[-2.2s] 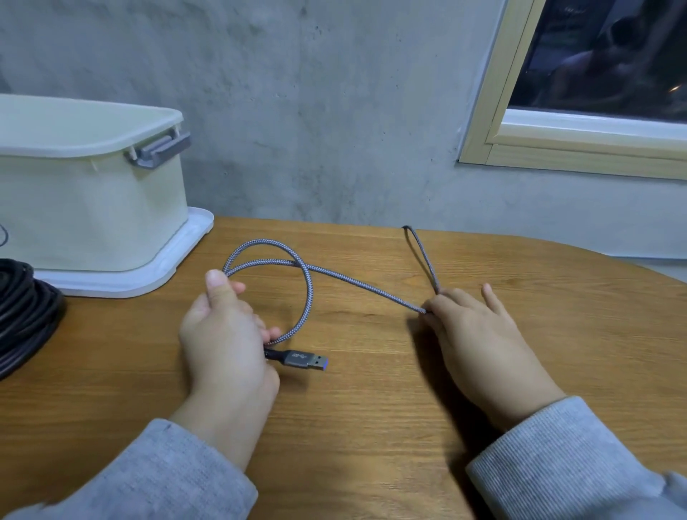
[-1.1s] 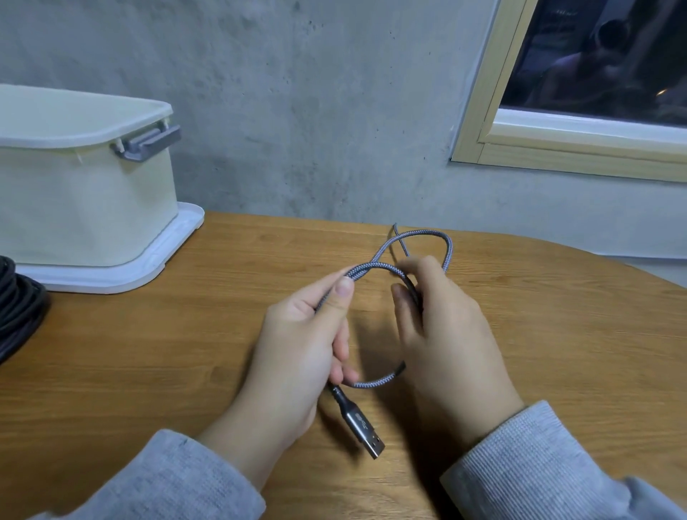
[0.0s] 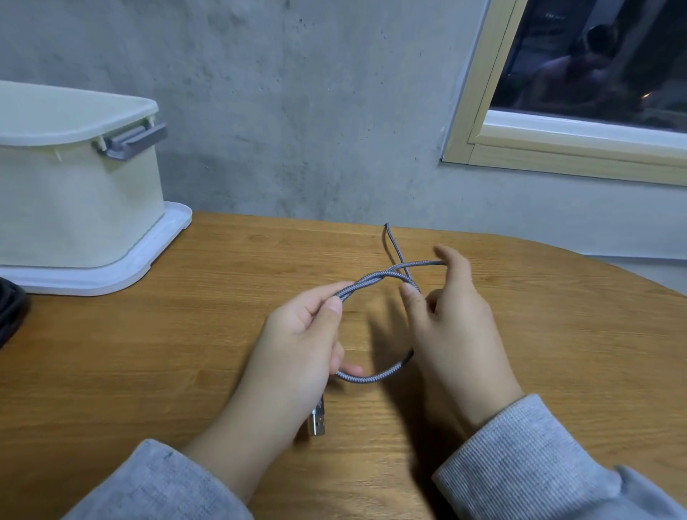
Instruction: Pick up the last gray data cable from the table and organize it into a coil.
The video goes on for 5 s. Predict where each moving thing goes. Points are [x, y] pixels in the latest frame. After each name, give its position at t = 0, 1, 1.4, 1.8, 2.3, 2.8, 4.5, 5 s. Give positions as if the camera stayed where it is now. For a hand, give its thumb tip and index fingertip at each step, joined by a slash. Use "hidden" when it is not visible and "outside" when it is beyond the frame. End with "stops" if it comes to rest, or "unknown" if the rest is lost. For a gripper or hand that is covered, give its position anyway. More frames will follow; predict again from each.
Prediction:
gray braided USB cable: [376, 311] [342, 260] [311, 274] [326, 299] [347, 333] [353, 337] [308, 301] [300, 321]
left hand: [331, 296]/[361, 278] [294, 268]/[321, 283] [294, 264]/[316, 267] unknown
right hand: [398, 280]/[421, 240] [427, 254]/[430, 262] [373, 317]/[377, 330] unknown

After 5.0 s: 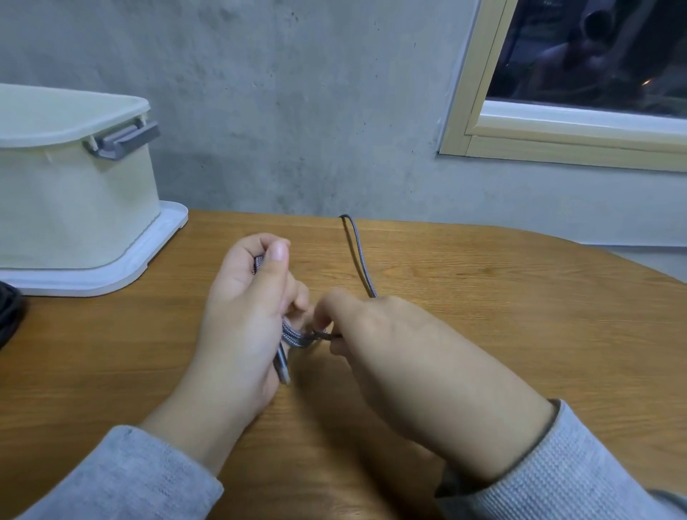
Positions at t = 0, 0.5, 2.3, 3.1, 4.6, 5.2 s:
gray braided USB cable: [295, 316] [297, 308] [344, 326] [334, 303] [342, 311] [341, 323]
left hand: [277, 239]/[289, 247] [284, 236]/[291, 252] [344, 242]/[345, 253] [284, 230]/[292, 240] [310, 227]/[344, 242] [321, 257]/[362, 248]

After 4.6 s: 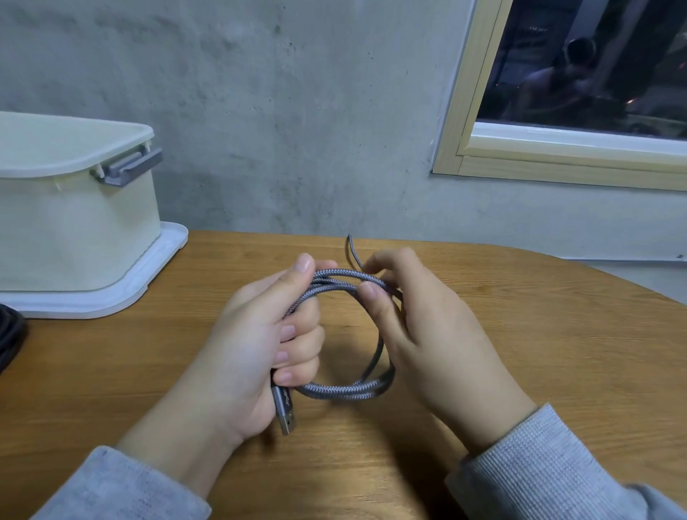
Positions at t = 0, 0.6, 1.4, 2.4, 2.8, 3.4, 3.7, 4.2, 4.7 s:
gray braided USB cable: [339, 335] [338, 347] [321, 300] [270, 273] [281, 271] [263, 273] [296, 291] [275, 282] [309, 309]
left hand: [309, 255]/[341, 267] [319, 283]/[358, 273] [270, 227]/[305, 224] [227, 214]/[247, 216] [261, 214]/[281, 215] [243, 207]/[261, 214] [258, 209]/[274, 216] [247, 221]/[265, 219] [309, 243]/[339, 254]
right hand: [353, 279]/[355, 272] [354, 289]/[333, 270] [392, 279]/[382, 319] [325, 318]/[318, 315] unknown

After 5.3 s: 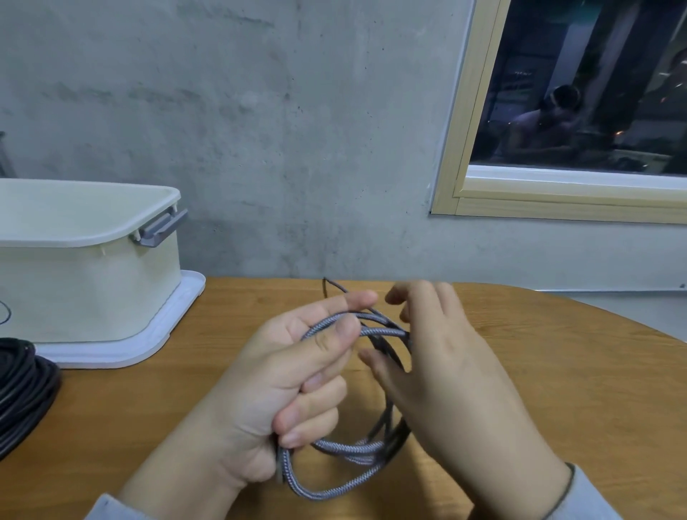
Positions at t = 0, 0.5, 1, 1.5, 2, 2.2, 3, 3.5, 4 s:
gray braided USB cable: [349, 397] [367, 404] [362, 414] [382, 413] [365, 399] [368, 399] [369, 388] [308, 317] [311, 305]
left hand: [361, 331]/[384, 302] [377, 332]/[403, 300] [343, 310]/[384, 328] [388, 332]/[418, 337] [343, 307]/[384, 301] [356, 314]/[389, 302] [363, 315]/[383, 300] [249, 242]/[288, 205] [263, 227]/[283, 187]
right hand: [349, 342]/[372, 305] [384, 335]/[398, 367] [379, 341]/[351, 305] [418, 295]/[397, 326] [392, 309]/[372, 360] [398, 302]/[387, 359] [403, 299]/[400, 362] [374, 349]/[373, 359] [493, 344]/[472, 336]

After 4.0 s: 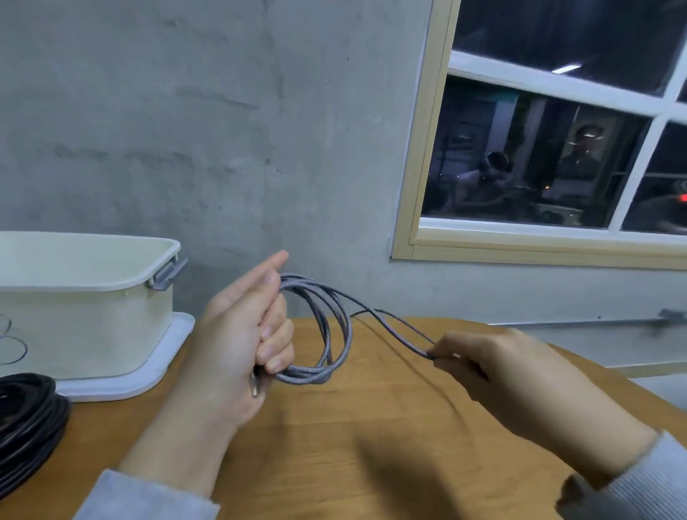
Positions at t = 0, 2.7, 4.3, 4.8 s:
gray braided USB cable: [309, 327] [263, 353] [341, 379] [344, 374]
left hand: [278, 275]/[289, 248] [242, 304]/[255, 299] [324, 305]/[334, 311] [331, 317]/[351, 294]
right hand: [426, 347]/[415, 345] [310, 360]/[302, 357] [341, 317]/[345, 341] [348, 308]/[358, 346]

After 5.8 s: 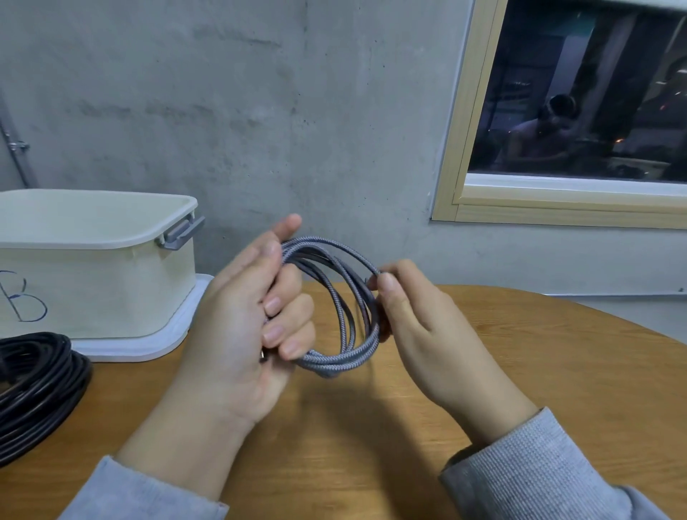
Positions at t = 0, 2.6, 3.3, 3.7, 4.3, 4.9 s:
gray braided USB cable: [327, 306] [302, 314] [361, 351] [354, 350] [366, 349] [366, 340]
left hand: [280, 240]/[306, 218] [315, 267]/[336, 268] [345, 267]/[375, 270] [334, 240]/[363, 240] [347, 252]/[375, 326] [358, 252]/[383, 270]
right hand: [378, 272]/[367, 294] [309, 395]/[344, 343] [364, 288]/[362, 293] [348, 306]/[354, 259] [374, 273]/[383, 310] [389, 262]/[375, 269]

